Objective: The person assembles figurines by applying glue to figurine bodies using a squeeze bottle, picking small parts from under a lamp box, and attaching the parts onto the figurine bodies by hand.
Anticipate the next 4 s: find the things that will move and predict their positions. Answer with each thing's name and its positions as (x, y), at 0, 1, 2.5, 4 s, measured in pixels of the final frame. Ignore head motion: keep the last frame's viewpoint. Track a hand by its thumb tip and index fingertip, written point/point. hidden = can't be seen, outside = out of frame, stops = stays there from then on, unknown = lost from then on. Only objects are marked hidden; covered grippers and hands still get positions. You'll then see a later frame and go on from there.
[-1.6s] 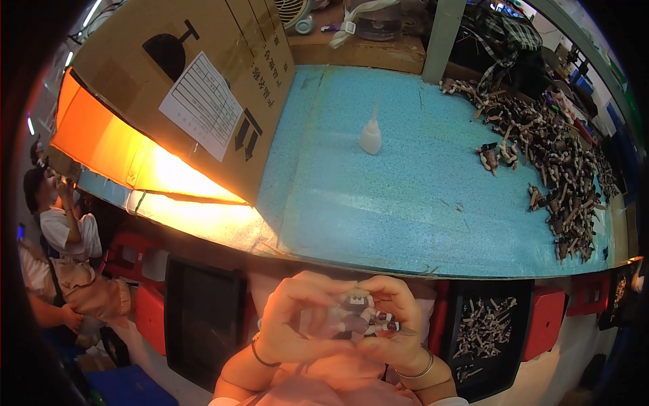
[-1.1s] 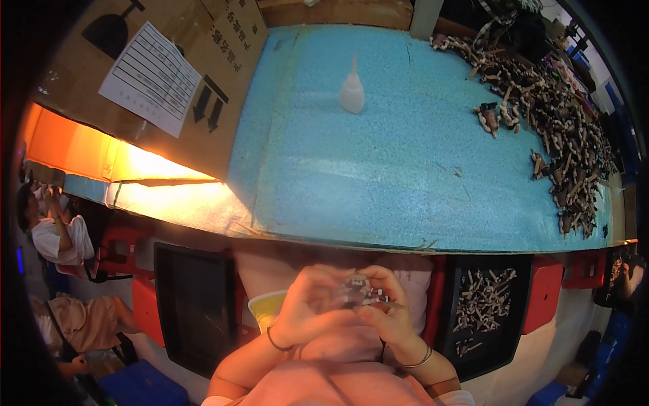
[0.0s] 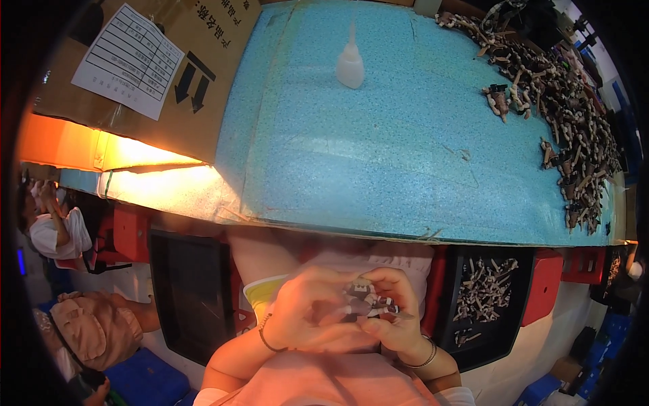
left hand: (359, 328)/(337, 297) (357, 335)/(328, 284) (346, 309)/(352, 291) (328, 367)/(332, 365)
right hand: (358, 325)/(368, 275) (358, 332)/(366, 273) (500, 293)/(509, 280) (338, 375)/(364, 350)

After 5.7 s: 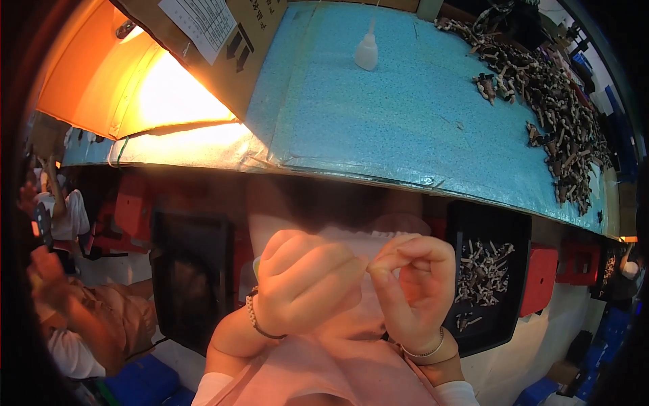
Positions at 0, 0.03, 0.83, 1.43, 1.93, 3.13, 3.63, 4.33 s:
left hand: (349, 262)/(358, 259) (349, 262)/(359, 260) (358, 259)/(365, 254) (364, 262)/(367, 255) (367, 269)/(372, 256) (358, 269)/(366, 260) (362, 268)/(367, 258) (364, 267)/(369, 257)
right hand: (372, 276)/(400, 249) (371, 276)/(398, 254) (382, 268)/(414, 237) (376, 272)/(414, 251) (383, 271)/(426, 257) (379, 275)/(405, 282) (384, 269)/(433, 246) (382, 267)/(423, 250)

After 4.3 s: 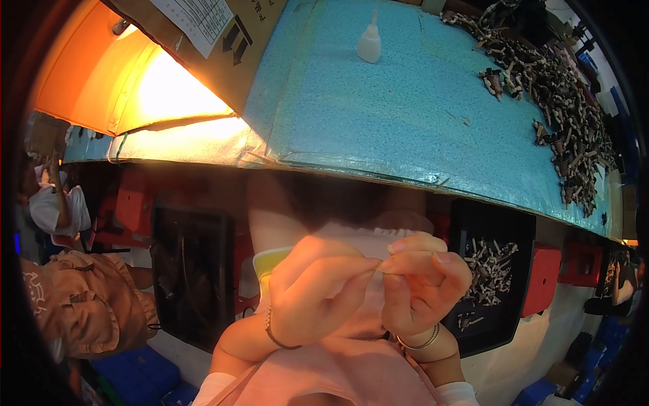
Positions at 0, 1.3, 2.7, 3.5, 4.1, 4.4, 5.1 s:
left hand: (364, 269)/(368, 260) (368, 278)/(372, 267) (370, 280)/(375, 269) (355, 275)/(370, 263) (372, 283)/(377, 278) (377, 283)/(381, 278) (377, 282)/(383, 280)
right hand: (382, 270)/(425, 254) (384, 284)/(436, 267) (388, 282)/(440, 259) (383, 284)/(432, 256) (392, 285)/(427, 246) stops

